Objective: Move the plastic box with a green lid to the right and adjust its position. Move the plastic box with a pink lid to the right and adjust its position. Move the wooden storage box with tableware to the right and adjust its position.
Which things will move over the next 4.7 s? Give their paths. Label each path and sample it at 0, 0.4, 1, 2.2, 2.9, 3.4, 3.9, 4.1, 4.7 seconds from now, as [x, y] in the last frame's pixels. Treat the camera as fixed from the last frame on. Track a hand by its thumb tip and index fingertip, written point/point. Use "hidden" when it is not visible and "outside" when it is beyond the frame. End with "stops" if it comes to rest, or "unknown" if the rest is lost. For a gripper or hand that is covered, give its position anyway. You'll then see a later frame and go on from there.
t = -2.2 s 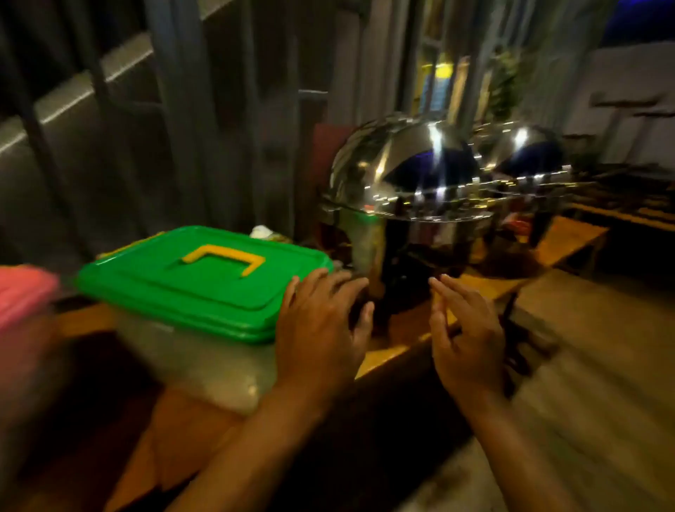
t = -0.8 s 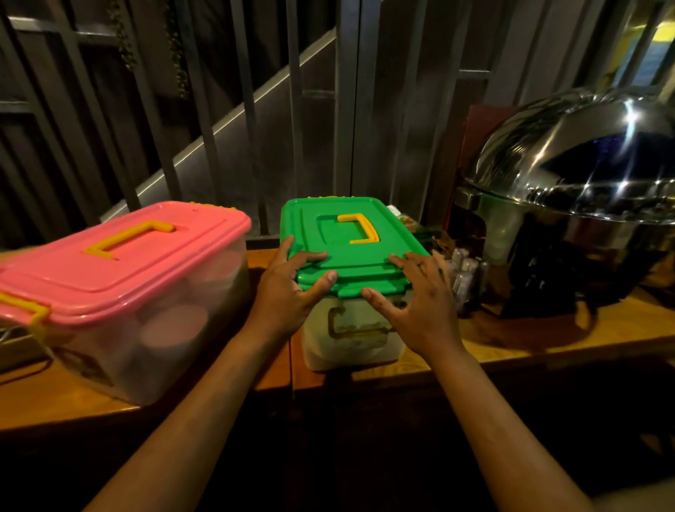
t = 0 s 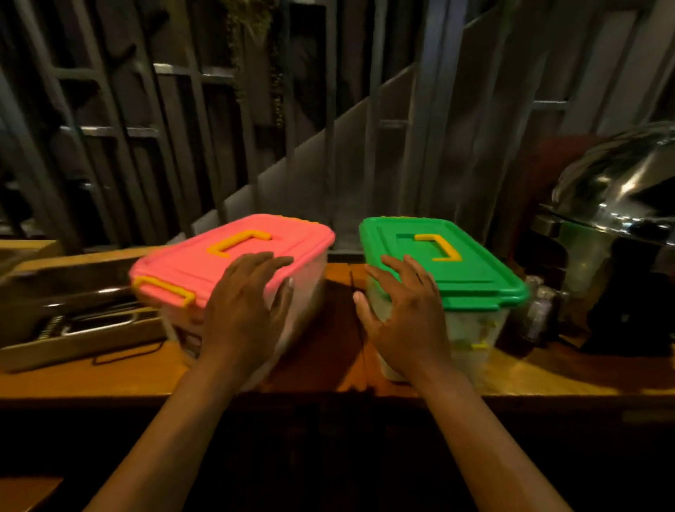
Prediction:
plastic box with pink lid: [241, 287] [242, 286] [279, 292] [328, 293] stops
wooden box with black chopsticks: [79, 311] [79, 311] [79, 311] [79, 311] [79, 311] [84, 306] [109, 312] [136, 310] [218, 311]
left hand: [285, 279]/[286, 259] [171, 262]/[172, 253] [223, 272]/[212, 260] [172, 306]/[167, 276] [5, 295]/[5, 282] outside outside/[11, 300] [27, 302]/[40, 306] [108, 310]/[111, 309]
right hand: [358, 295]/[365, 269] [166, 305]/[196, 278] [257, 311]/[279, 283] [209, 303]/[226, 272] [57, 311]/[81, 282] [40, 283]/[87, 276] [8, 330]/[45, 293] [45, 333]/[84, 294] [146, 340]/[178, 300]

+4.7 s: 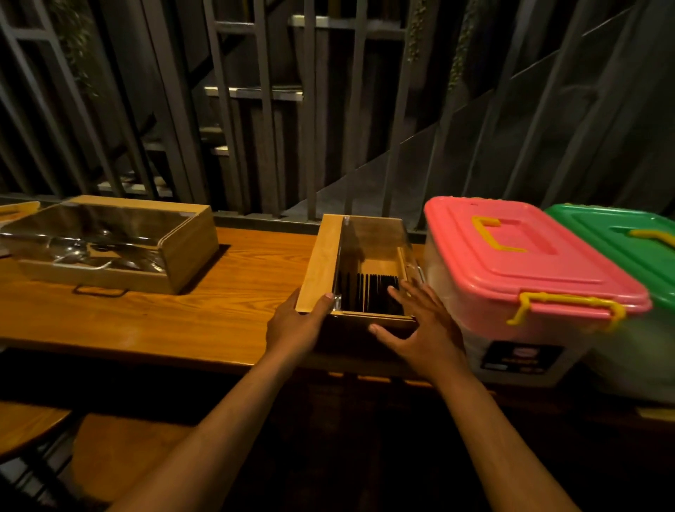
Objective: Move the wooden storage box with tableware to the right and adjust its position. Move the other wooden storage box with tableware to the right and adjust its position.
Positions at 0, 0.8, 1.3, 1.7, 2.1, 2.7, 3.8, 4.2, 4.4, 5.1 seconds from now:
wooden box with black chopsticks: [364, 290] [364, 285] [387, 276] stops
wooden box with metal spoons: [111, 245] [111, 245] [111, 245] [111, 245] [124, 242] [134, 248] [126, 260] [189, 273] [231, 278] [268, 279]
left hand: [327, 290]/[314, 286] [269, 308]/[263, 280] [49, 310]/[52, 280] [32, 274]/[30, 245] [20, 238]/[17, 212] [1, 230]/[12, 225] [13, 246]/[34, 246] [90, 259]/[104, 258] [140, 264]/[151, 263] [184, 267]/[190, 266]
right hand: [373, 326]/[390, 285] [339, 325]/[352, 287] [124, 315]/[149, 282] [84, 270]/[103, 244] [67, 243]/[87, 220] [96, 233]/[123, 226] [31, 282]/[72, 243] [106, 301]/[143, 256] [157, 307]/[195, 262] [206, 303]/[246, 266]

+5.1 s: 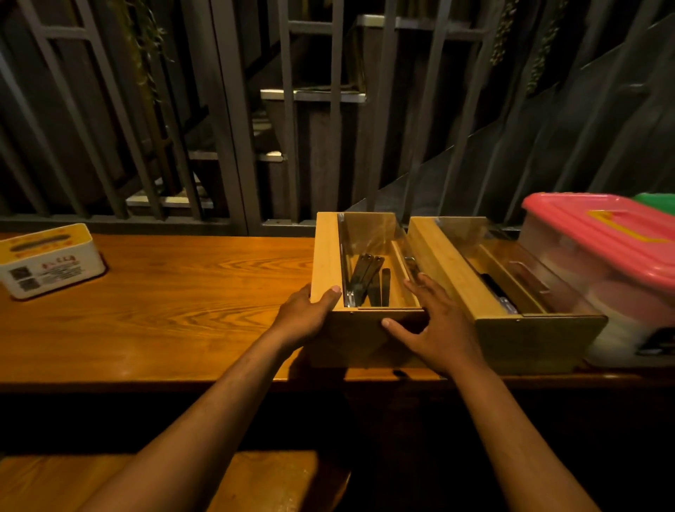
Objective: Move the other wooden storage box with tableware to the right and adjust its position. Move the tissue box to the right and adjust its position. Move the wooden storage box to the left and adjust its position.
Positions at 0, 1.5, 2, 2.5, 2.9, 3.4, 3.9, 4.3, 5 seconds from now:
wooden box with metal spoons: [367, 287] [398, 289] [398, 289] [398, 289] [398, 289] [398, 289] [398, 289] [398, 289] [370, 288]
white tissue box with yellow top: [47, 261] [66, 262] [168, 297] [244, 303] [252, 284] [273, 238] [279, 229] stops
left hand: [338, 284]/[323, 281] [49, 280]/[41, 254] [154, 319]/[150, 283] [199, 320]/[212, 288] [228, 297]/[239, 273] [253, 252]/[264, 228] [265, 248]/[272, 219] [260, 238]/[267, 211] [354, 307]/[346, 269]
right hand: [384, 320]/[405, 277] [81, 298]/[95, 273] [162, 316]/[172, 283] [206, 337]/[230, 307] [259, 299]/[263, 288] [285, 247]/[287, 242] [290, 240]/[291, 223] [287, 233]/[289, 211] [381, 332]/[385, 269]

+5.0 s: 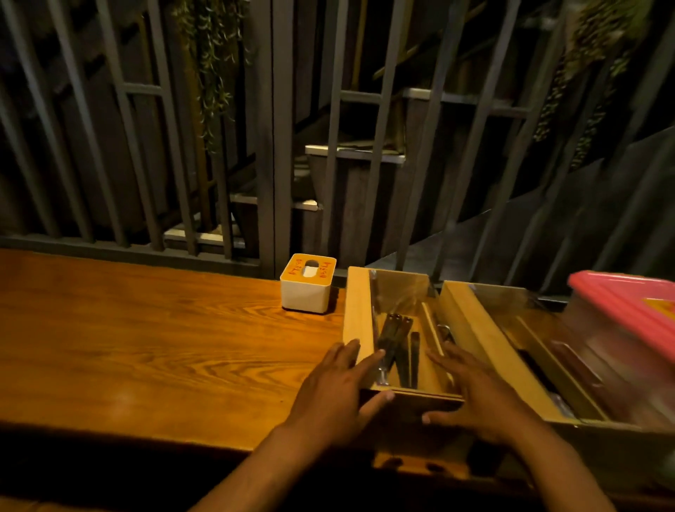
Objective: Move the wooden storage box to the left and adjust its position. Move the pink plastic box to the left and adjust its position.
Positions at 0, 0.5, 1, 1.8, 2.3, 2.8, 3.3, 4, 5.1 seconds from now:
plastic box with pink lid: [631, 338] [631, 338] [631, 338] [631, 338] [631, 338] [631, 338] [631, 338] [631, 338] outside
wooden box with black chopsticks: [543, 375] [543, 375] [543, 375] [543, 375] [489, 357] [471, 329] [479, 322] [487, 333] [487, 333]
wooden box with metal spoons: [399, 354] [381, 336] [379, 314] stops
left hand: [390, 387]/[382, 341] [375, 369]/[365, 327] [366, 337]/[358, 302] [457, 363]/[451, 328] [571, 419]/[542, 368] [519, 367]/[501, 329] [504, 351]/[492, 317] outside outside
right hand: [419, 422]/[423, 344] [399, 385]/[403, 324] [388, 354]/[395, 302] [498, 378]/[501, 320] [577, 429]/[562, 359] [527, 376]/[522, 325] [516, 366]/[511, 316] outside outside

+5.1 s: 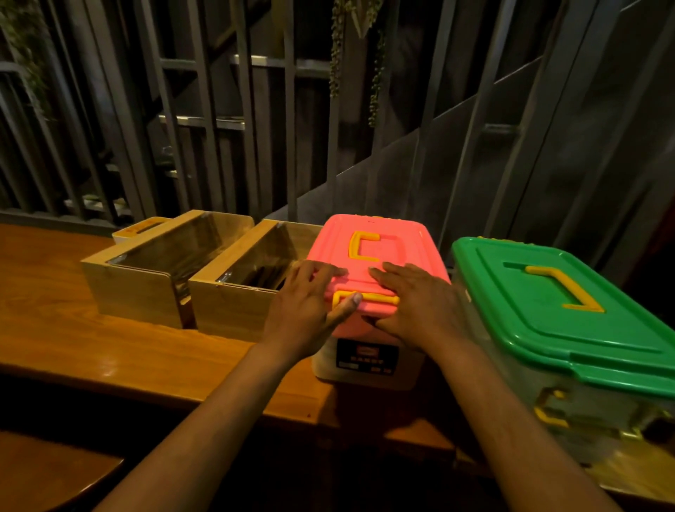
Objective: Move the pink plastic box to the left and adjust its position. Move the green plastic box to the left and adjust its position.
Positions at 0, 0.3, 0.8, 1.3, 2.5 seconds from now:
plastic box with green lid: [564, 338] [564, 338] [564, 338] [564, 338] [513, 310]
plastic box with pink lid: [374, 290] [370, 273] [368, 255] [364, 253] [436, 266]
left hand: [356, 292]/[342, 269] [360, 281]/[343, 253] [360, 258]/[345, 236] [362, 260]/[350, 236] [556, 335]/[504, 287]
right hand: [367, 316]/[371, 260] [361, 292]/[369, 247] [364, 270]/[371, 231] [369, 281]/[383, 239] [571, 344]/[562, 288]

